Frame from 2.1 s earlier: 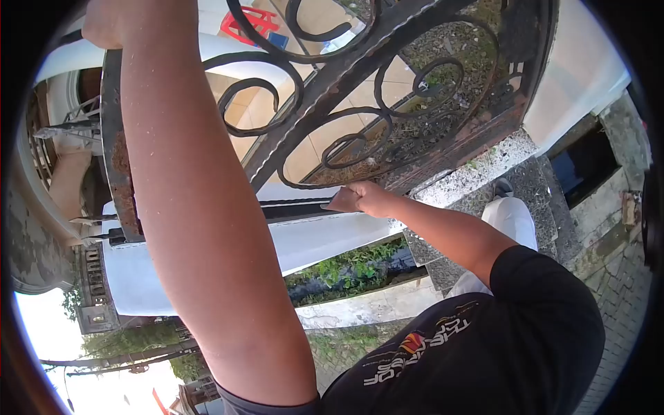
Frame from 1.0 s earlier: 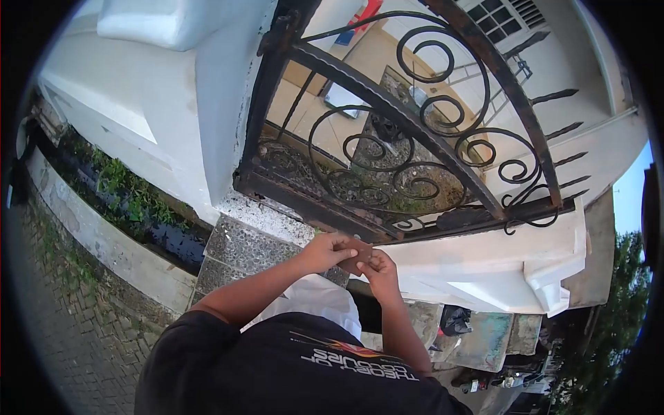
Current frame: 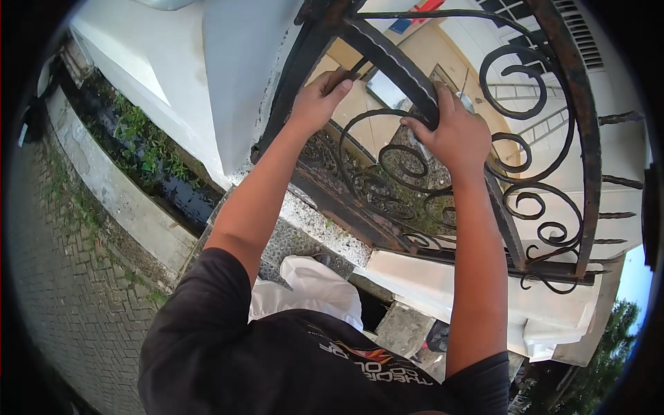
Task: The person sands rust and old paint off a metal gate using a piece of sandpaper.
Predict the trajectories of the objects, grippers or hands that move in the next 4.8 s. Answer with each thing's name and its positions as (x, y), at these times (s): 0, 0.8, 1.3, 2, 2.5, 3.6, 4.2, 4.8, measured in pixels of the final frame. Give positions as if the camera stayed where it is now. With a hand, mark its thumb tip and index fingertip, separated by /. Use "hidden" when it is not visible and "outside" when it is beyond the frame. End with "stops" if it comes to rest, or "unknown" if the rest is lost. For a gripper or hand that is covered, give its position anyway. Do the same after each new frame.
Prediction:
brown sandpaper piece: (337, 81) (292, 123) (294, 150) (309, 138) (307, 149) (299, 165) (280, 150) (182, 290)
left hand: (349, 81)/(343, 71) (286, 115)/(285, 113) (282, 139)/(287, 139) (292, 133)/(303, 129) (293, 141)/(301, 141) (291, 155)/(292, 156) (265, 141)/(272, 143) (192, 293)/(185, 292)

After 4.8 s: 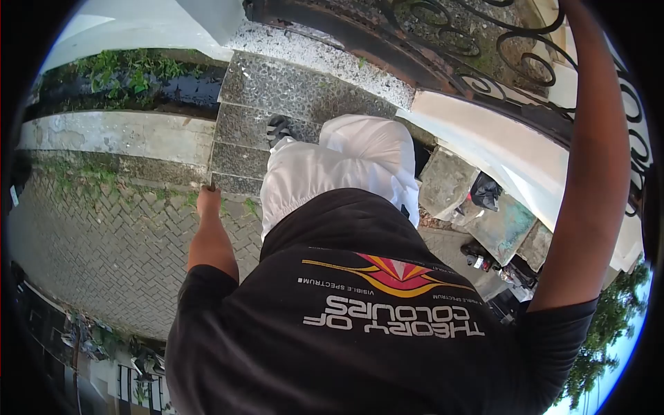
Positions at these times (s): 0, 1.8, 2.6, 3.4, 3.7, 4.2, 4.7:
brown sandpaper piece: (209, 188) hidden (460, 115) (539, 151) (607, 135) (606, 128) (603, 111)
left hand: (220, 185)/(213, 188) (266, 244)/(256, 246) (478, 88)/(465, 75) (558, 139)/(567, 130) unknown

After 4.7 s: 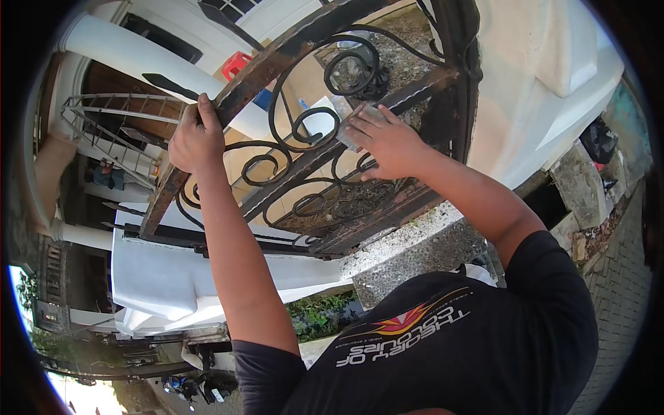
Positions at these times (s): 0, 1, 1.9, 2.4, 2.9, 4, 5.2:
brown sandpaper piece: (358, 124) (380, 97) (480, 108) (472, 86) (461, 108) (425, 94) (446, 128)
left hand: (206, 94)/(201, 112) (207, 97)/(202, 112) (195, 103)/(186, 115) (189, 107)/(184, 124) (186, 107)/(181, 124) (181, 109)/(176, 122) (181, 111)/(172, 122)
right hand: (368, 168)/(354, 124) (370, 120)/(376, 95) (497, 100)/(480, 101) (448, 111)/(467, 87) (438, 134)/(458, 107) (410, 136)/(421, 97) (416, 151)/(440, 124)

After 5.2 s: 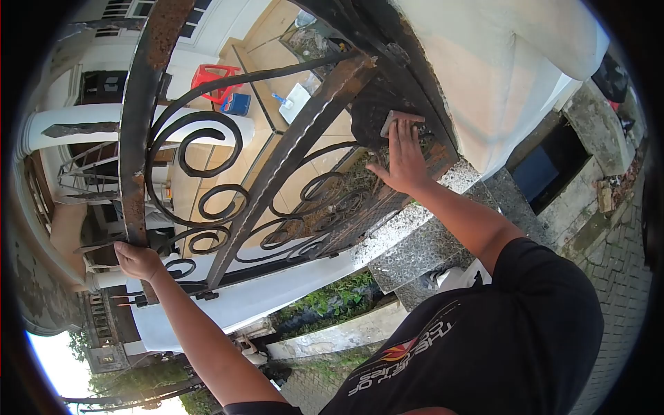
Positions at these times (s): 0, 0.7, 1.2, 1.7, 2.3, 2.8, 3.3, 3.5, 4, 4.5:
brown sandpaper piece: (400, 122) (388, 98) (411, 86) (416, 84) (440, 129) (425, 89) (403, 70) (401, 67) (439, 163) (445, 214)
left hand: (116, 241)/(121, 236) (115, 240)/(122, 236) (114, 240)/(124, 237) (114, 242)/(121, 237) (115, 243)/(121, 239) (117, 240)/(124, 233) (120, 234)/(124, 227) (122, 232)/(128, 227) (123, 228)/(126, 222) (377, 244)/(354, 218)
right hand: (367, 164)/(391, 119) (348, 145)/(380, 101) (363, 118)/(409, 84) (375, 121)/(415, 82) (423, 110)/(447, 118) (383, 108)/(425, 81) (358, 113)/(400, 63) (375, 100)/(397, 62) (443, 171)/(445, 174) (459, 211)/(452, 206)

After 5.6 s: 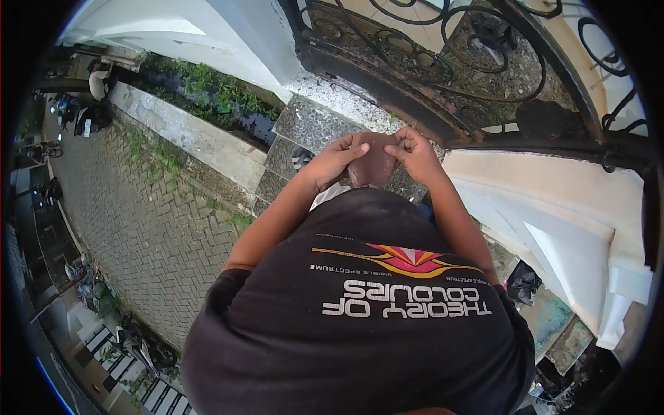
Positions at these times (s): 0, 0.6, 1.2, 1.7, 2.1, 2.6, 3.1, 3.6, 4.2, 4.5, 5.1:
brown sandpaper piece: (371, 160) (306, 92) (288, 92) (305, 49) (300, 43) (305, 45) (286, 38) (296, 41) (304, 48) (311, 49) (290, 36)
left hand: (369, 141)/(373, 145) (298, 90)/(313, 84) (291, 86)/(291, 91) (304, 44)/(314, 45) (297, 37)/(305, 40) (306, 41)/(316, 46) (288, 33)/(297, 34) (297, 36)/(304, 38) (304, 43)/(313, 44) (312, 40)/(321, 48) (291, 30)/(300, 34)
right hand: (387, 146)/(393, 143) (323, 86)/(332, 83) outside outside outside outside outside outside outside outside outside

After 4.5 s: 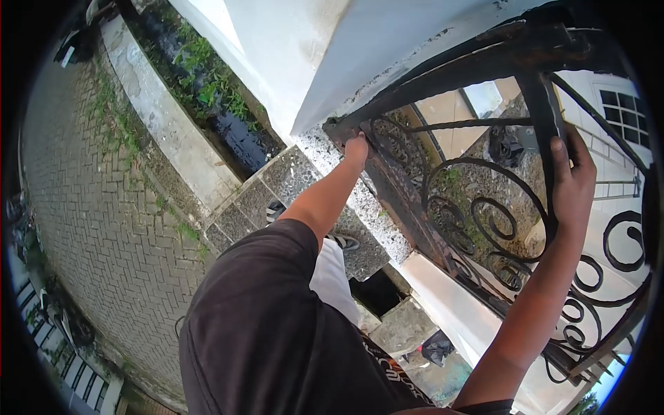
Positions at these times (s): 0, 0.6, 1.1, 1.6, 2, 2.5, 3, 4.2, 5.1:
brown sandpaper piece: (354, 135) (343, 115) (344, 111) (373, 118) (316, 176) (330, 246) (430, 295) (469, 235) (473, 237)
left hand: (362, 129)/(363, 138) (349, 110)/(355, 116) (350, 109)/(353, 112) (376, 125)/(370, 115) (315, 173)/(313, 165) (327, 232)/(328, 214) (428, 287)/(440, 265) (564, 198)/(550, 159) (566, 216)/(548, 173)
right hand: (550, 133)/(558, 125) (549, 130)/(558, 122) (548, 131)/(558, 123) (549, 130)/(558, 122) (548, 132)/(554, 127) (440, 272)/(483, 231) (429, 307)/(443, 291) (461, 246)/(467, 234) (468, 251)/(474, 236)

